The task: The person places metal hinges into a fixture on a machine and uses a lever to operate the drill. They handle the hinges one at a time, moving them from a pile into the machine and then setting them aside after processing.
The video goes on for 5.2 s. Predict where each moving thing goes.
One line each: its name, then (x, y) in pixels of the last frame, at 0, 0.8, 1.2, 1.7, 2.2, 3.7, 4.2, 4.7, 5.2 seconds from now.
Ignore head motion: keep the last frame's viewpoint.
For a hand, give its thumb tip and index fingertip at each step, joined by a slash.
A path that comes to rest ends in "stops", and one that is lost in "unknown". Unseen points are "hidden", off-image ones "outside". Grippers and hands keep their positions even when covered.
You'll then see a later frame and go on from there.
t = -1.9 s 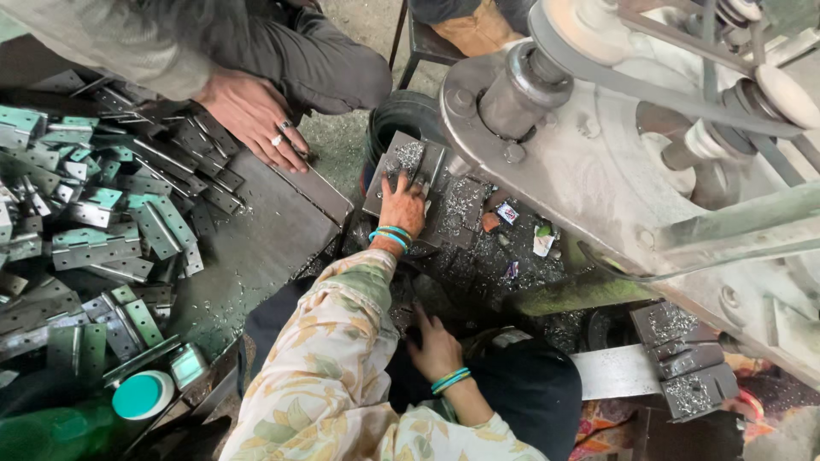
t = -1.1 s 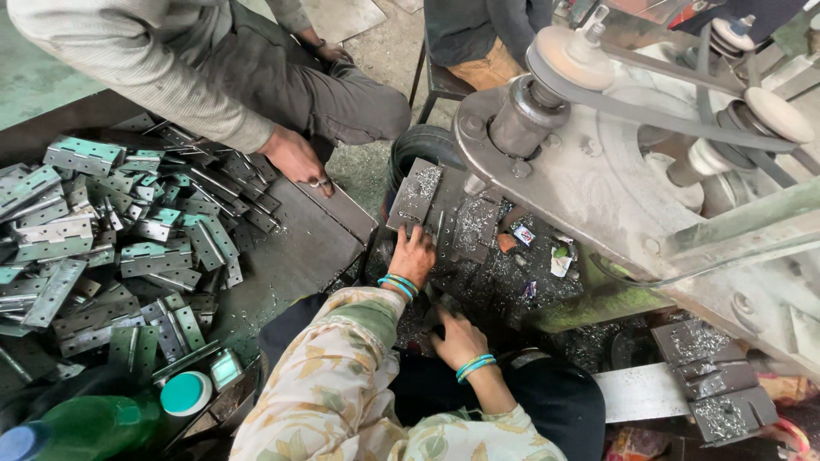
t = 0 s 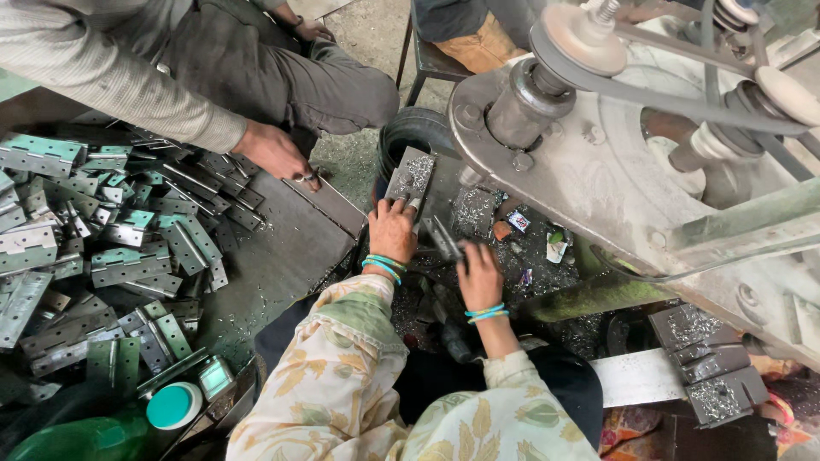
dark metal lever handle: (442, 320) (434, 295) (435, 298) (437, 302) (432, 312) (437, 292) (426, 310) (427, 320) (423, 301)
steel hinge: (443, 239) (434, 212) (433, 206) (433, 209) (436, 209) (438, 185) (441, 181) (444, 170) (426, 193)
left hand: (409, 231)/(414, 203) (427, 233)/(425, 227) (426, 227)/(423, 221) (433, 233)/(428, 228) (432, 235)/(427, 225) (432, 211)/(431, 203) (434, 214)/(431, 199) (439, 202)/(436, 191) (406, 226)/(406, 210)
right hand: (461, 261)/(463, 245) (436, 322)/(446, 280) (429, 332)/(443, 291) (434, 338)/(448, 297) (426, 348)/(443, 306) (433, 323)/(442, 290) (423, 344)/(433, 302) (418, 352)/(428, 312) (424, 328)/(432, 298)

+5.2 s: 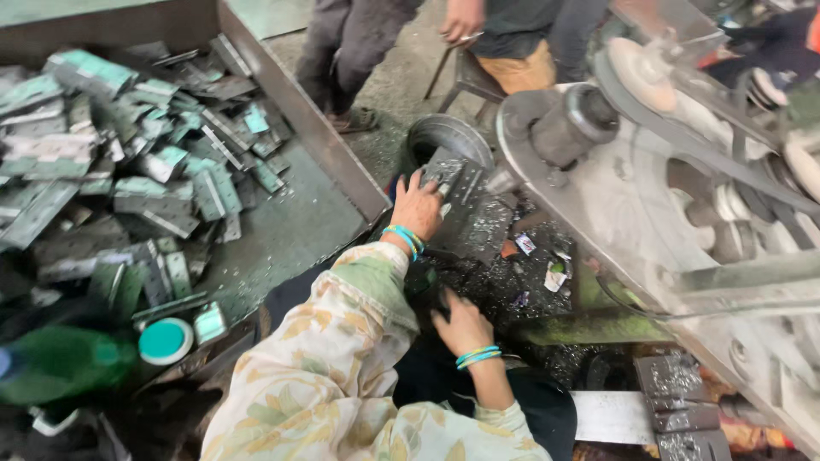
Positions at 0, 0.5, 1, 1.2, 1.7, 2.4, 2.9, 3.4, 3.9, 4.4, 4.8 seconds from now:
dark metal lever handle: (436, 288) (414, 279) (416, 295) (424, 277) (444, 272) (437, 292) (441, 286) (440, 281) (438, 282) (428, 299) (432, 286)
steel hinge: hidden (211, 177) (243, 204) (381, 187) (452, 201) (464, 196) (466, 189) (472, 182) (472, 176) (473, 183) (443, 213)
left hand: (438, 213)/(440, 198) (249, 210)/(245, 196) (248, 223)/(253, 217) (372, 206)/(383, 194) (444, 229)/(447, 220) (457, 228)/(452, 220) (454, 221)/(452, 213) (459, 207)/(461, 197) (458, 212)/(458, 196) (457, 206)/(459, 193) (424, 246)/(425, 237)
right hand: (433, 313)/(445, 287) (427, 312)/(439, 288) (413, 333)/(422, 305) (415, 318)/(427, 290) (430, 302)/(441, 285) (424, 336)/(447, 297) (432, 325)/(448, 293) (431, 321)/(447, 291) (430, 319)/(443, 290) (414, 339)/(420, 320) (418, 318)/(427, 298)

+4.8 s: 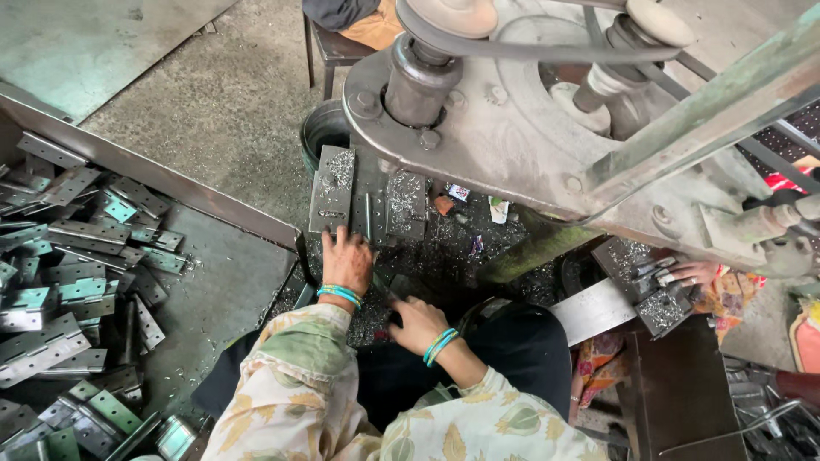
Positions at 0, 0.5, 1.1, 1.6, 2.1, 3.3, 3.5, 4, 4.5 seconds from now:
dark metal lever handle: (386, 293) (383, 293) (403, 306) (403, 306) (398, 281) (383, 297) (382, 290) (386, 298) (395, 307)
steel hinge: (366, 215) (366, 225) (401, 219) (368, 216) (376, 193) (368, 183) (368, 182) (370, 181) (374, 178)
left hand: (365, 255)/(363, 246) (368, 251)/(369, 236) (378, 223)/(373, 208) (375, 236)/(368, 224) (379, 216)/(376, 207) (360, 215)/(364, 194) (361, 213)/(365, 194) (367, 213)/(368, 196) (374, 206)/(374, 191)
right hand: (390, 327)/(391, 304) (390, 326)/(392, 297) (425, 234)/(431, 221) (385, 259)/(380, 242) (404, 319)/(407, 276) (391, 341)/(394, 291) (390, 334)/(394, 285) (394, 342)/(395, 294) (397, 338)/(398, 296)

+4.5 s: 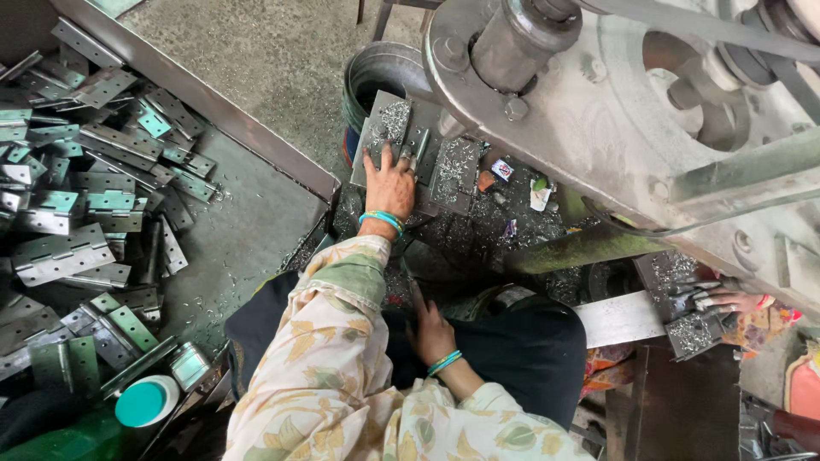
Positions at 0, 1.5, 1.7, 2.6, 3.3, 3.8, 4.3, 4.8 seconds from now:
dark metal lever handle: (413, 288) (415, 276) (413, 281) (410, 273) stops
steel hinge: (419, 150) (434, 136) (432, 159) stops
steel hinge: hidden hidden hidden hidden (203, 285) (218, 279) (231, 277) (226, 282)
left hand: (409, 179)/(411, 162) (403, 171)/(403, 146) (297, 212)/(283, 183) (132, 303)/(122, 294) (171, 295)/(146, 280) (234, 292)/(213, 269) (257, 284)/(237, 256) (243, 274)/(220, 243)

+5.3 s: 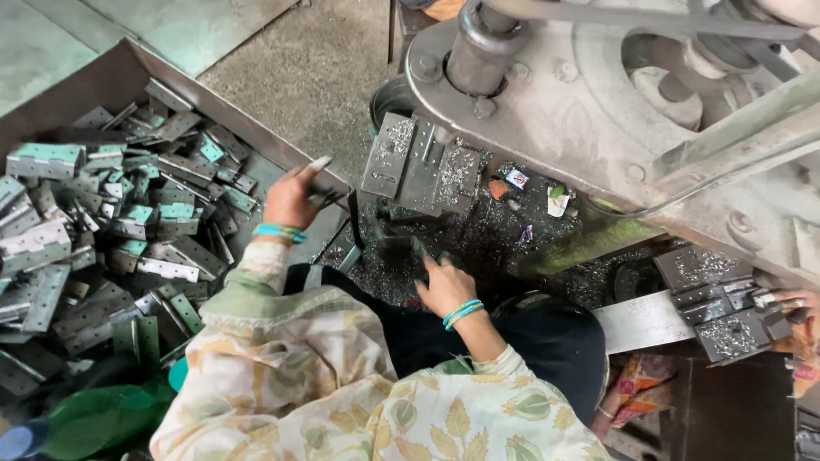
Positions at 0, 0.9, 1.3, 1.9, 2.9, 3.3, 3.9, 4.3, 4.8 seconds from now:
dark metal lever handle: (418, 248) (423, 249) (427, 272) (426, 264) (432, 278) (427, 250) (431, 256) (439, 268) (439, 268)
steel hinge: (327, 193) (423, 163) (423, 160) (427, 147) (438, 137) (427, 147) (415, 183) (456, 182) (419, 168)
left hand: (314, 199)/(320, 168) (418, 193)/(415, 190) (414, 198)/(415, 184) (418, 178)/(419, 168) (427, 169)/(427, 156) (421, 179)/(420, 172) (415, 203)/(415, 194) (425, 179)/(429, 172) (417, 198)/(410, 187)
right hand: (418, 284)/(426, 254) (420, 280)/(431, 246) (422, 311)/(433, 269) (424, 298)/(431, 260) (427, 314)/(426, 296) (427, 279)/(432, 256) (428, 264)/(437, 241) (464, 200)/(470, 188) (429, 211)/(426, 189)

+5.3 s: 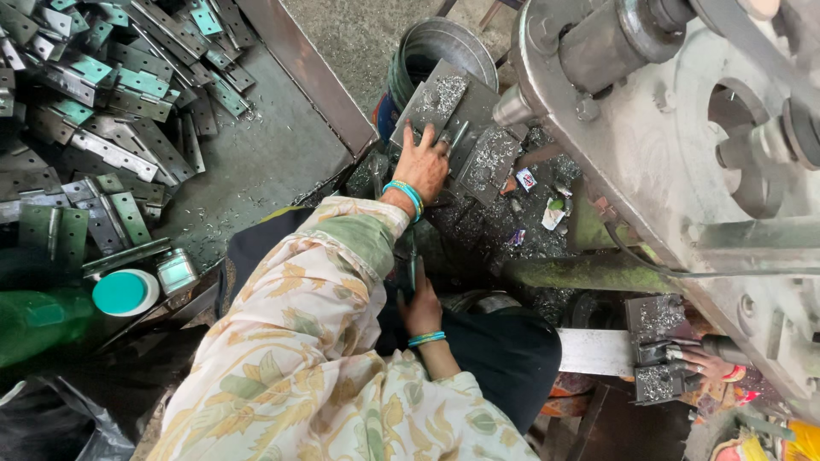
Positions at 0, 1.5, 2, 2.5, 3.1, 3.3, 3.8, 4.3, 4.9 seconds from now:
dark metal lever handle: (411, 262) (417, 266) (428, 245) (417, 232) (428, 237) (432, 237) (433, 240) (419, 255) (412, 262)
steel hinge: (455, 140) (473, 106) stops
steel hinge: hidden hidden hidden (134, 133) (412, 121) (459, 153) (452, 141) (452, 137) (457, 133)
left hand: (439, 169)/(438, 159) (459, 146)/(456, 133) (386, 133)/(384, 115) (176, 159)/(170, 137) (403, 140)/(419, 132) (460, 182)/(463, 179) (438, 177)/(438, 166) (440, 164)/(441, 149) (442, 170)/(438, 163)
right hand: (399, 297)/(422, 258) (407, 293)/(415, 275) (431, 271)/(438, 252) (427, 272)/(433, 254) (426, 263)/(434, 245) (429, 262)/(434, 245) (421, 264)/(443, 229) (406, 286)/(428, 243) (399, 288)/(422, 251)

